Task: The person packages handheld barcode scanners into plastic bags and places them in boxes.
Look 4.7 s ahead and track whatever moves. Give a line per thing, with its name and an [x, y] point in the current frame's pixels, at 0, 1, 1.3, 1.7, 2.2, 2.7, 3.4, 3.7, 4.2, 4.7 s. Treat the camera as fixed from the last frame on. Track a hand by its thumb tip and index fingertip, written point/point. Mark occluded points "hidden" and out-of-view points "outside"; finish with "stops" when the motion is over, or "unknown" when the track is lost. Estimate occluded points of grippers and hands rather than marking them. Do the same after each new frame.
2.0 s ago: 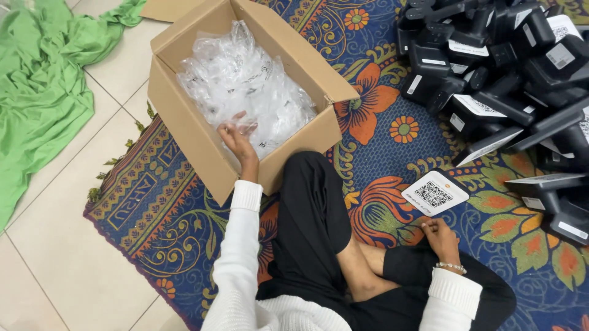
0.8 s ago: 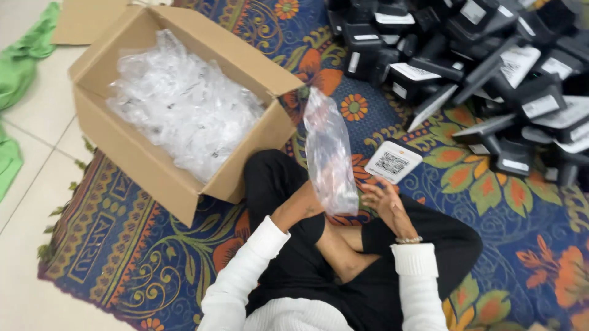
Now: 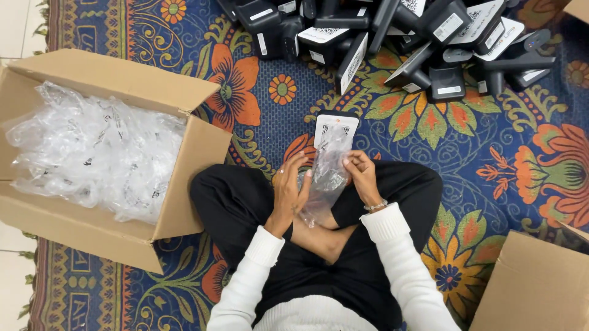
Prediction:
clear plastic bag: [327, 179] [331, 178] [332, 176] [344, 176] [349, 185] [365, 247] [312, 214] [314, 223] [313, 210] [322, 207]
left hand: [310, 173]/[306, 158] [317, 165]/[321, 161] [317, 162]/[316, 162] [313, 163]/[313, 161] [300, 171]/[298, 168] [381, 232]/[376, 215] [255, 160]/[266, 150] [269, 189]/[278, 172] [281, 179]/[273, 167] [256, 151]/[263, 154]
right hand: [346, 161]/[346, 155] [361, 156]/[355, 149] [363, 158]/[363, 157] [379, 162]/[378, 162] [405, 173]/[403, 172] [402, 203]/[402, 200] [357, 298]/[378, 244] [362, 260]/[377, 233] [339, 257]/[365, 212] [389, 199]/[388, 193]

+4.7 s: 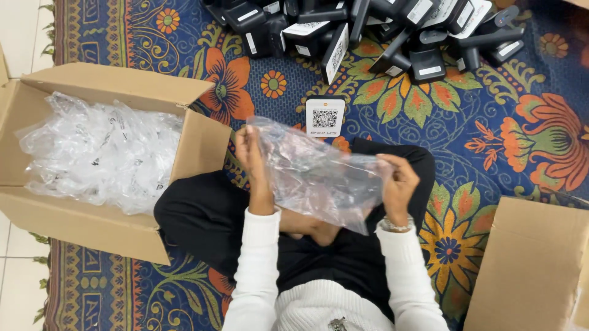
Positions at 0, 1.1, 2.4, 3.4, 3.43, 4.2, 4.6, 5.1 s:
clear plastic bag: [318, 177] [354, 166] [344, 183] [317, 167] [317, 167] [380, 173] [374, 170] [366, 167]
left hand: [252, 130]/[258, 132] [312, 168]/[308, 154] [325, 162]/[311, 145] [320, 138]/[316, 135] [319, 138]/[316, 135] [335, 167]/[337, 149] [331, 166]/[330, 151] [321, 158]/[322, 147]
right hand: [379, 162]/[377, 157] [402, 172]/[404, 166] [389, 218]/[397, 199] [326, 218]/[333, 209] [328, 216]/[334, 208] [445, 181]/[443, 174] [417, 187]/[434, 168] [411, 193]/[416, 187]

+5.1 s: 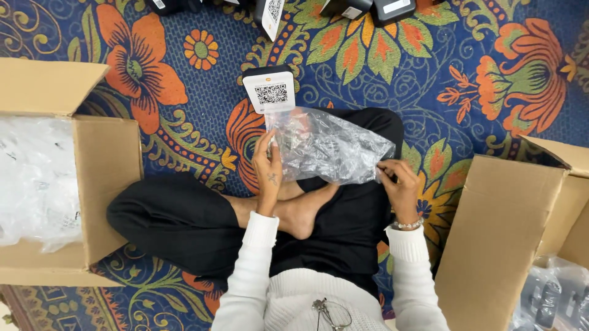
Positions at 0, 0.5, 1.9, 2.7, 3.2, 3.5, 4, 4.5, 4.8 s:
clear plastic bag: [328, 147] [329, 146] [306, 155] [254, 135] [229, 126] [185, 149] [203, 92] [210, 91] [235, 83]
black scanner with white QR code face: [270, 91] [270, 91] [270, 91] [270, 91] [270, 91] [278, 94] [299, 78] [323, 115] [315, 98]
left hand: [274, 144]/[272, 130] [265, 137]/[266, 124] [263, 141]/[253, 126] [309, 169]/[275, 147] [262, 158]/[262, 153] [244, 142]/[241, 128] [240, 109]/[236, 80] [266, 97]/[264, 65] [273, 108]/[279, 73]
right hand: [379, 170]/[384, 164] [376, 184]/[377, 178] [349, 142]/[359, 145] [314, 126]/[308, 123] [290, 119]/[293, 118] [279, 84]/[290, 79] [312, 70]/[320, 55] [338, 80]/[318, 80] [337, 77]/[321, 78]

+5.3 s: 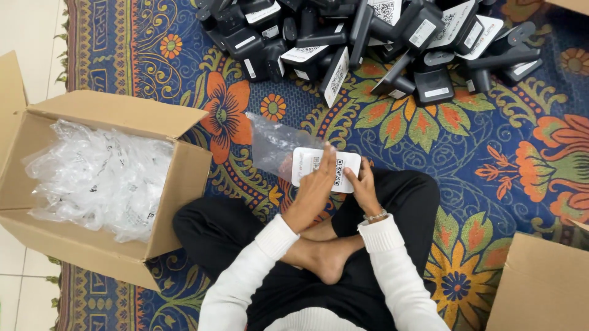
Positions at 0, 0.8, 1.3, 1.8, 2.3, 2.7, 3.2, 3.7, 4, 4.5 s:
clear plastic bag: [281, 149] [327, 165] [319, 182] [316, 178] [319, 176] [316, 170] [319, 176] [309, 167] [310, 168] [349, 172]
black scanner with white QR code face: [327, 170] [320, 163] [310, 178] [308, 173] [310, 171] [310, 172] [316, 176] [307, 165] [306, 167] [355, 171]
left hand: [321, 178]/[328, 148] [363, 183]/[357, 162] [337, 193]/[336, 183] [311, 197]/[307, 183] [294, 199]/[293, 190] [285, 180]/[279, 173] [295, 179]/[288, 154] [299, 185]/[298, 161] [299, 173]/[299, 177] [356, 202]/[342, 178]
right hand: [346, 169]/[349, 157] [358, 186]/[356, 171] [311, 186]/[320, 177] [335, 199]/[349, 166] [356, 168]/[349, 162] [348, 170]/[348, 160] [347, 175]/[345, 163] [338, 183]/[327, 162] [323, 184]/[330, 168] [364, 190]/[359, 181]

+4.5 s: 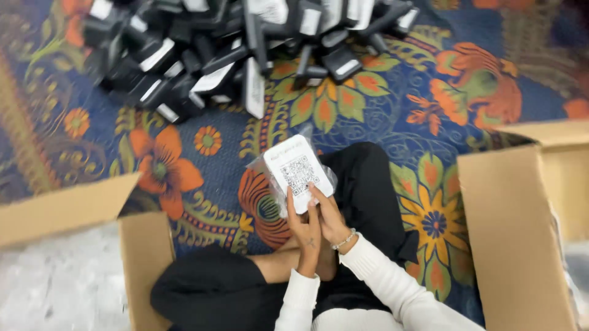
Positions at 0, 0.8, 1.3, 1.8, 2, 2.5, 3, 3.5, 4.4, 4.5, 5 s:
clear plastic bag: [294, 177] outside outside outside outside outside [584, 325] hidden hidden hidden hidden
black scanner with white QR code face: [297, 174] outside outside outside outside outside [584, 325] hidden hidden hidden hidden
black scanner with white QR code face: [382, 28] [382, 28] [382, 28] [382, 28] [382, 28] [382, 28] [382, 28] [382, 28] [384, 75] [380, 87] [287, 161]
left hand: [312, 201]/[289, 186] [404, 221]/[402, 215] [405, 222]/[404, 215] [402, 225]/[400, 217] [403, 226]/[399, 217] [405, 228]/[402, 218] [408, 222]/[406, 214] [391, 177]/[366, 151] [374, 162]/[356, 147] [371, 162]/[355, 147] [283, 157]/[268, 149]
right hand: [315, 187]/[307, 180] outside outside outside outside outside outside [410, 152]/[421, 130] [367, 95]/[381, 84] [365, 109]/[376, 96] [315, 159]/[299, 150]

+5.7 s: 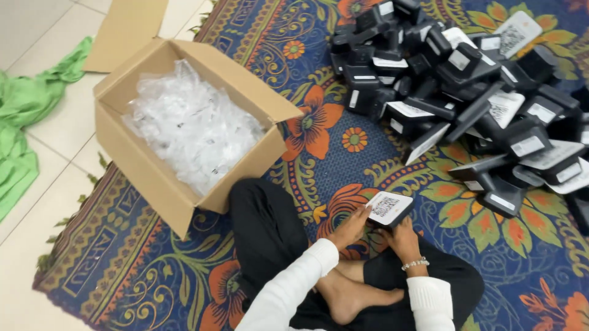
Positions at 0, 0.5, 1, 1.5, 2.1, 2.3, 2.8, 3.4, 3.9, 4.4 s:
clear plastic bag: hidden hidden [194, 145] [243, 150] [379, 179] [371, 207] [399, 227] [398, 225] [387, 221] [368, 221]
left hand: [367, 223]/[371, 204] [228, 149]/[229, 136] [197, 160]/[185, 148] [236, 156]/[244, 149] [360, 189]/[375, 187] [327, 187]/[334, 182] [399, 237]/[402, 213] [387, 231]/[390, 219] [380, 221]/[389, 210] [359, 199]/[361, 198]
right hand: [381, 232]/[389, 216] [388, 229]/[395, 218] [400, 233]/[412, 218] [426, 232]/[437, 230] [386, 228]/[397, 216] [420, 234]/[422, 229] [436, 236]/[434, 229] [438, 230]/[435, 224] [428, 224]/[424, 220] [419, 230]/[419, 225]

